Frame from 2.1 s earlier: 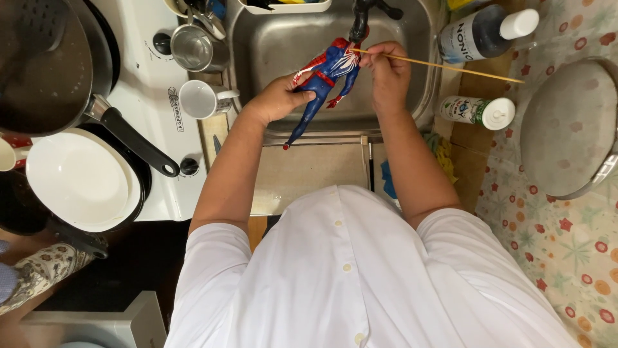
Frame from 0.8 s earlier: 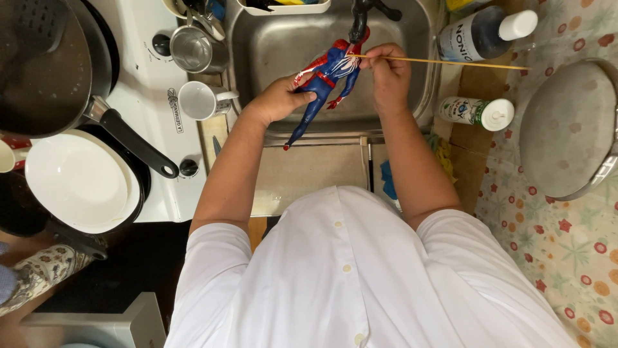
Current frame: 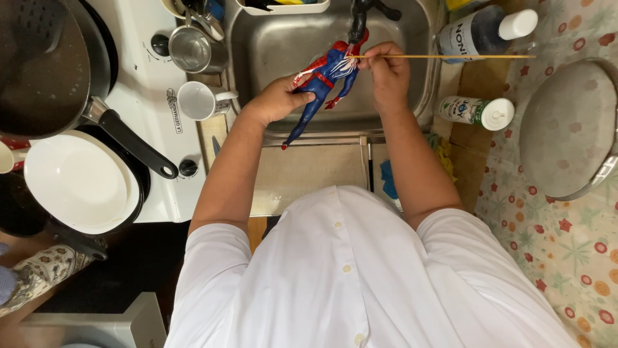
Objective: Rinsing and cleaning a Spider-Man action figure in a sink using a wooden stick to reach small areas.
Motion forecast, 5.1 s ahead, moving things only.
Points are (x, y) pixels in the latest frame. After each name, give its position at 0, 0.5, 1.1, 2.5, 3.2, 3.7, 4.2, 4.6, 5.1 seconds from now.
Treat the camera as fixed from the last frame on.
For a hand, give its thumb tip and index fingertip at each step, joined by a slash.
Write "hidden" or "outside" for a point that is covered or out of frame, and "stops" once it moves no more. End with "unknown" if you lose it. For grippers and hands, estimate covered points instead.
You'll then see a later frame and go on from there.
long wooden stick: (439, 57) (437, 60) (437, 58) (439, 60) (443, 55) (445, 51) (450, 43) stops
right hand: (371, 54)/(367, 54) (373, 51)/(369, 52) (372, 50)/(369, 50) (360, 54)/(363, 52) (359, 52)/(361, 51) (360, 51)/(363, 49) (362, 54)/(365, 53) stops

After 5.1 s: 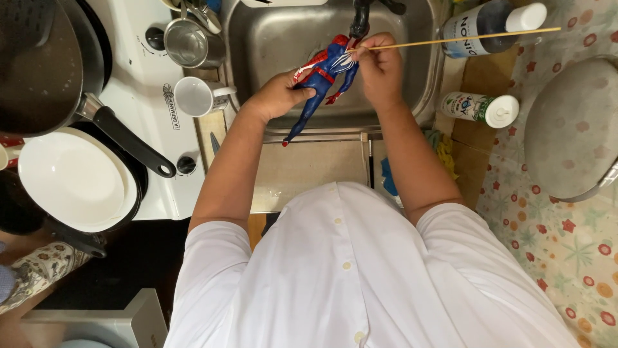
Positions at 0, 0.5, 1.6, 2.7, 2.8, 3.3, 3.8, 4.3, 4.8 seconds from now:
long wooden stick: (452, 40) (455, 40) (459, 32) (459, 50) (459, 48) (455, 54) (457, 51) (466, 44) (464, 52)

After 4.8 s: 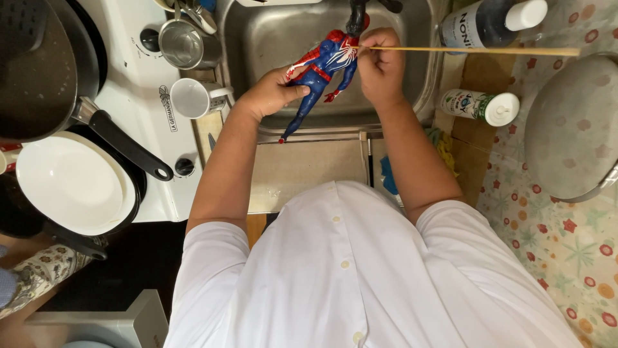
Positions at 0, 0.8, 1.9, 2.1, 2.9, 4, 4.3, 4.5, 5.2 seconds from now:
Spider-Man action figure: (320, 72) (319, 72) (325, 72) (327, 71) (320, 71) (361, 52) (353, 61) (352, 66) (366, 62)
long wooden stick: (463, 49) (452, 57) (452, 59) (453, 59) (385, 102) (406, 81) (402, 85) (400, 91) (407, 92)
left hand: (310, 91)/(317, 71) (309, 90)/(317, 72) (316, 90)/(323, 73) (316, 89)/(324, 72) (306, 87)/(316, 70) (346, 39)/(345, 19) (333, 43)/(338, 38) (331, 37)/(330, 53) (353, 44)/(353, 35)
right hand: (365, 49)/(365, 47) (355, 44)/(361, 45) (361, 44)/(366, 45) (361, 44)/(366, 45) (352, 48)/(355, 41) (363, 38)/(370, 15) (354, 46)/(357, 19) (351, 50)/(353, 30) (364, 47)/(368, 24)

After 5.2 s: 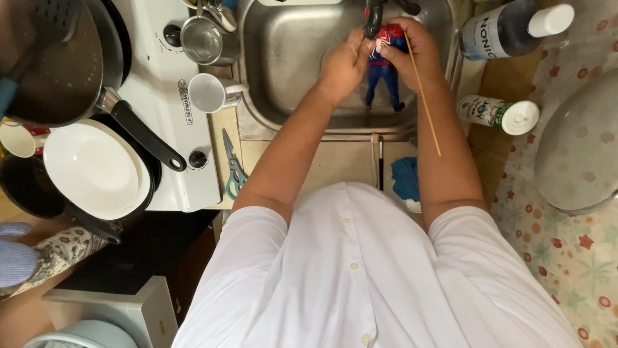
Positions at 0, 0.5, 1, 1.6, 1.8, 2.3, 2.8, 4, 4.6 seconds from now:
Spider-Man action figure: (381, 62) (382, 62) (376, 59) (372, 68) (371, 69) (371, 68) (371, 69) (366, 67) (364, 65)
long wooden stick: (422, 94) (419, 97) (419, 103) (436, 108) (430, 109) (436, 106) (443, 82) (461, 51) (457, 71)
left hand: (370, 44)/(370, 35) (366, 44)/(373, 33) (366, 57)/(364, 26) (366, 63)/(367, 36) (366, 63)/(365, 36) (367, 62)/(369, 35) (369, 64)/(368, 37) (361, 62)/(362, 36) (359, 43)/(359, 39)
right hand: (381, 47)/(386, 23) (379, 49)/(387, 26) (400, 37)/(398, 15) (380, 65)/(375, 64) (379, 61)/(374, 63) (381, 63)/(375, 64) (381, 60)/(377, 59) (377, 45)/(372, 49) (390, 43)/(388, 40)

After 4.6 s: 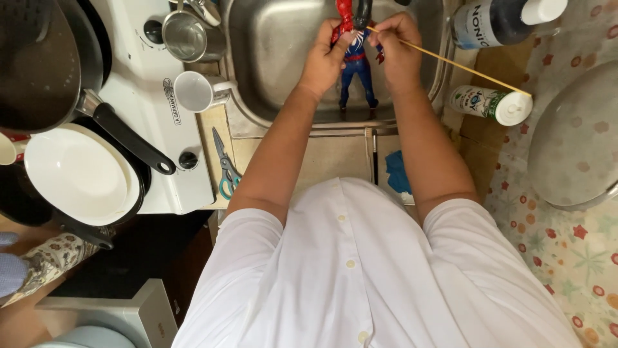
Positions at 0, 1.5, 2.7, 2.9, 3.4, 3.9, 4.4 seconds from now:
Spider-Man action figure: (354, 57) (349, 60) (360, 58) (359, 58) (358, 58) (342, 51) (306, 53)
long wooden stick: (449, 61) (442, 67) (457, 69) (448, 72) (447, 72) (431, 103) (403, 82)
left hand: (349, 34)/(348, 30) (341, 62)/(341, 39) (356, 51)/(354, 19) (354, 52)/(357, 19) (353, 52)/(356, 24) (340, 36)/(338, 27) (285, 52)/(282, 48)
right hand: (380, 33)/(379, 30) (379, 35)/(376, 33) (378, 44)/(375, 44) (372, 50)/(365, 50) (372, 50)/(366, 50) (393, 35)/(384, 31) (401, 43)/(406, 35)

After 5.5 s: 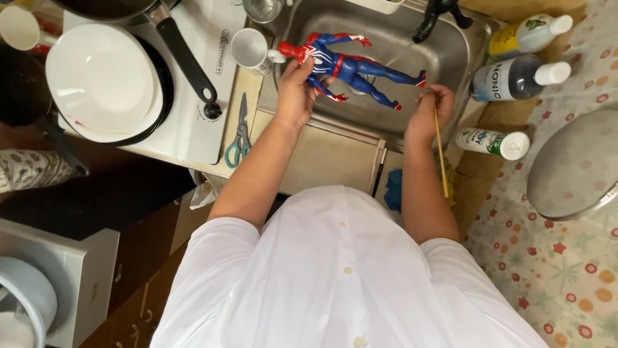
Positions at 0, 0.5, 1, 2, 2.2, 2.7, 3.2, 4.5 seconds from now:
Spider-Man action figure: (338, 66) (382, 70) (386, 74) (387, 67) (394, 67) (407, 65) (382, 61) (335, 18)
long wooden stick: (439, 143) (432, 139) (423, 114) (437, 122) (431, 138) (440, 148) (447, 149) (431, 120)
left hand: (312, 59)/(314, 56) (366, 60)/(364, 62) (372, 62)/(371, 62) (377, 56)/(376, 52) (391, 51)/(391, 48) (412, 46)/(405, 39) (383, 42)/(382, 36) outside
right hand: (430, 93)/(432, 89) (416, 87)/(420, 88) (397, 75)/(393, 68) (420, 78)/(416, 73) (417, 94)/(417, 90) (428, 104)/(430, 100) (435, 104)/(435, 101) (411, 84)/(403, 86)

